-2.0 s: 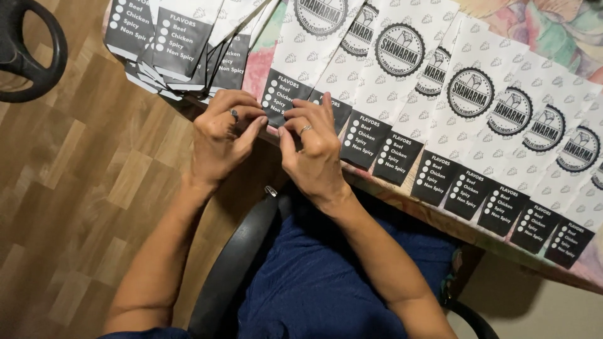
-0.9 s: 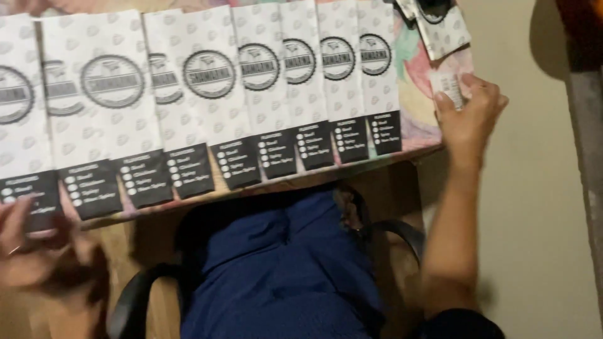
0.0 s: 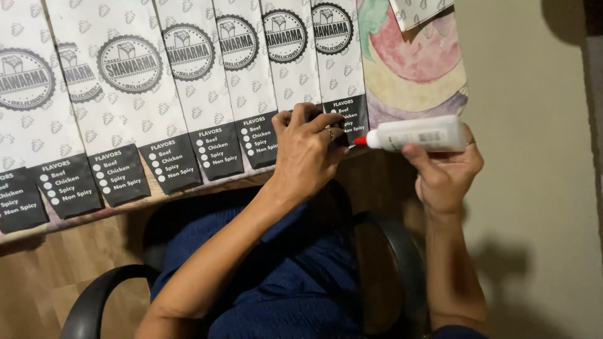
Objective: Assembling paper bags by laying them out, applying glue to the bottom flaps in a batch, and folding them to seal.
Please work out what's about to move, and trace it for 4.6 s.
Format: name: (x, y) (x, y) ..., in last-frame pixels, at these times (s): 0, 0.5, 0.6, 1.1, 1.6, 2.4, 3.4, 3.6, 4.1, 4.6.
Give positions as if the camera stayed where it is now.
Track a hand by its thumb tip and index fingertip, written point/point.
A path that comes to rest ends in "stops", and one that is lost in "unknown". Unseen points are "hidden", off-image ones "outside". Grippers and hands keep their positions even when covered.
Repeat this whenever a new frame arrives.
white glue bottle with red tip: (416, 135) (393, 142) (382, 145) (412, 147) (407, 144) (422, 145) (379, 151) (357, 154) (371, 154) (392, 151)
left hand: (344, 149)/(339, 137) (329, 159)/(323, 139) (327, 160)/(323, 139) (327, 140)/(325, 138) (314, 142)/(324, 144) (285, 148)/(302, 128) (285, 159)/(279, 152) (285, 157)/(280, 153) (268, 155)/(280, 156) (273, 156)/(280, 157)
right hand: (405, 144)/(436, 133) (381, 152)/(411, 140) (371, 157)/(400, 142) (407, 152)/(435, 141) (398, 148)/(429, 139) (420, 150)/(437, 140) (369, 159)/(399, 144) (342, 164)/(375, 148) (360, 159)/(391, 144) (384, 155)/(411, 144)

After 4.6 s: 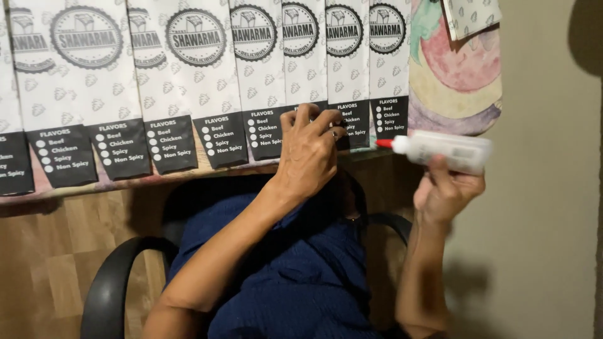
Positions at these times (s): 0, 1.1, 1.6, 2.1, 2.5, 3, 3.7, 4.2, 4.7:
white glue bottle with red tip: (440, 151) (377, 150) (351, 153) (397, 150) (342, 150) (314, 155) (308, 156) (350, 150) (270, 159)
left hand: (333, 138)/(341, 140) (301, 151)/(296, 141) (288, 144)/(295, 142) (282, 145)/(297, 142) (252, 161)/(249, 149) (255, 165)/(248, 148) (238, 154)/(249, 151) (208, 148)/(217, 145) (211, 178)/(203, 156)
right hand: (432, 153)/(460, 146) (363, 156)/(395, 145) (337, 161)/(368, 145) (393, 152)/(424, 137) (330, 159)/(363, 143) (301, 165)/(324, 150) (292, 167)/(319, 153) (339, 158)/(371, 140) (259, 169)/(281, 153)

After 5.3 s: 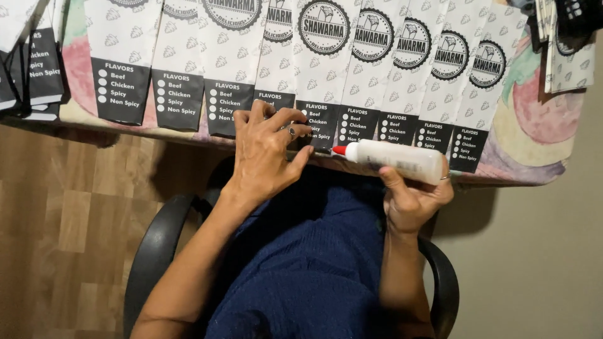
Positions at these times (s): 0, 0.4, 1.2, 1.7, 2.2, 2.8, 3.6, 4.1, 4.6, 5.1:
white glue bottle with red tip: (394, 159) (353, 155) (344, 145) (306, 139) (331, 147) (343, 145) (254, 127) (299, 131) (280, 132) (289, 132)
left hand: (309, 149)/(308, 136) (294, 139)/(306, 138) (267, 146)/(265, 131) (255, 152)/(258, 131) (259, 139)/(259, 131) (240, 132)/(257, 132) (209, 148)/(208, 125) (216, 139)/(210, 123) (215, 148)/(210, 124) (216, 143)/(209, 123)
right hand: (381, 168)/(416, 158) (339, 161)/(366, 151) (329, 154)/(357, 140) (296, 147)/(318, 134) (320, 155)/(346, 144) (333, 150)/(358, 139) (247, 139)/(268, 121) (289, 142)/(316, 124) (268, 142)/(294, 124) (278, 142)/(300, 126)

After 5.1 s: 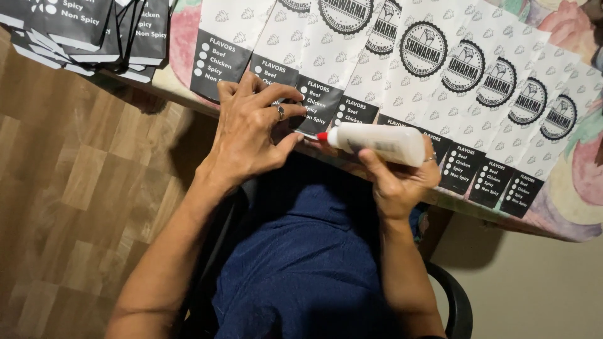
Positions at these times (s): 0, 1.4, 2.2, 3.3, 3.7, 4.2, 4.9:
white glue bottle with red tip: (375, 142) (399, 149) (287, 105) (324, 118) (292, 106) (338, 116) (224, 79)
left hand: (300, 137)/(302, 117) (268, 101)/(283, 95) (244, 120)/(251, 100) (257, 108)/(251, 98) (234, 104)/(251, 97) (204, 85)/(211, 76) (190, 104)/(195, 80)
right hand: (360, 150)/(389, 139) (392, 153)/(421, 145) (277, 117)/(300, 109) (319, 128)/(346, 120) (283, 116)/(305, 106) (338, 123)/(365, 109) (221, 94)/(243, 69)

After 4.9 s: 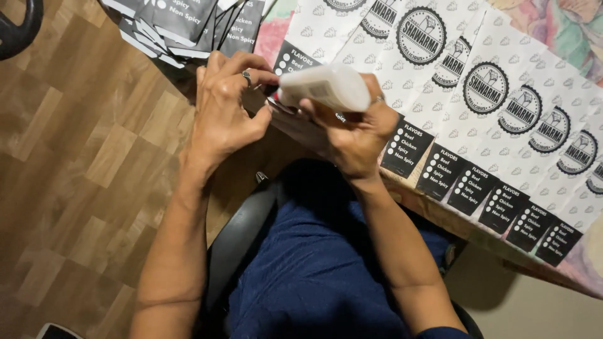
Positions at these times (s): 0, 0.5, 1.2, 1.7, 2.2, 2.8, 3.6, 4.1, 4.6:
white glue bottle with red tip: (322, 89) (354, 99) (325, 93) (310, 82) (517, 144) outside stops
brown cloth rag: hidden hidden hidden hidden hidden (530, 271) (525, 253) (451, 256) (470, 268)
left hand: (267, 105)/(276, 84) (275, 100)/(277, 85) (254, 88)/(277, 83) (246, 91)/(270, 81) (235, 104)/(234, 87) (481, 253)/(493, 243) (480, 241)/(489, 239) (428, 239)/(433, 233) (445, 249)/(441, 250)
right hand: (307, 102)/(331, 82) (339, 108)/(365, 95) (307, 106)/(332, 87) (297, 103)/(318, 77) (547, 154)/(561, 144) outside (453, 254)/(458, 248) (428, 247)/(438, 256) (441, 267)/(444, 268)

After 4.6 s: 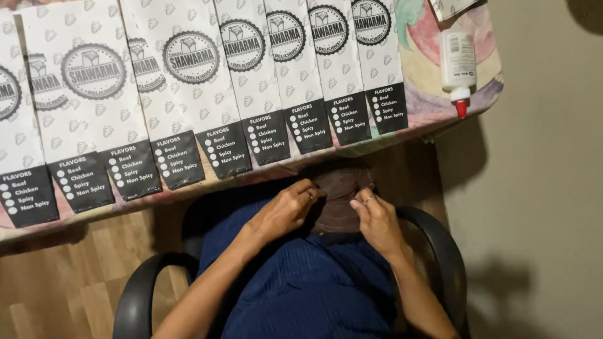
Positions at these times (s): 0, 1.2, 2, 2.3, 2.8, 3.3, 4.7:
left hand: (318, 198)/(319, 200) (397, 148)/(390, 146) (394, 132)/(388, 133) (385, 127)/(383, 133) (382, 132)/(382, 122) (382, 131)/(381, 114) (351, 143)/(349, 133)
right hand: (350, 204)/(355, 202) (407, 133)/(409, 117) (411, 126)/(412, 123) (411, 119)/(417, 121) (408, 112)/(422, 110) (412, 112)/(419, 110) (410, 115)/(409, 106)

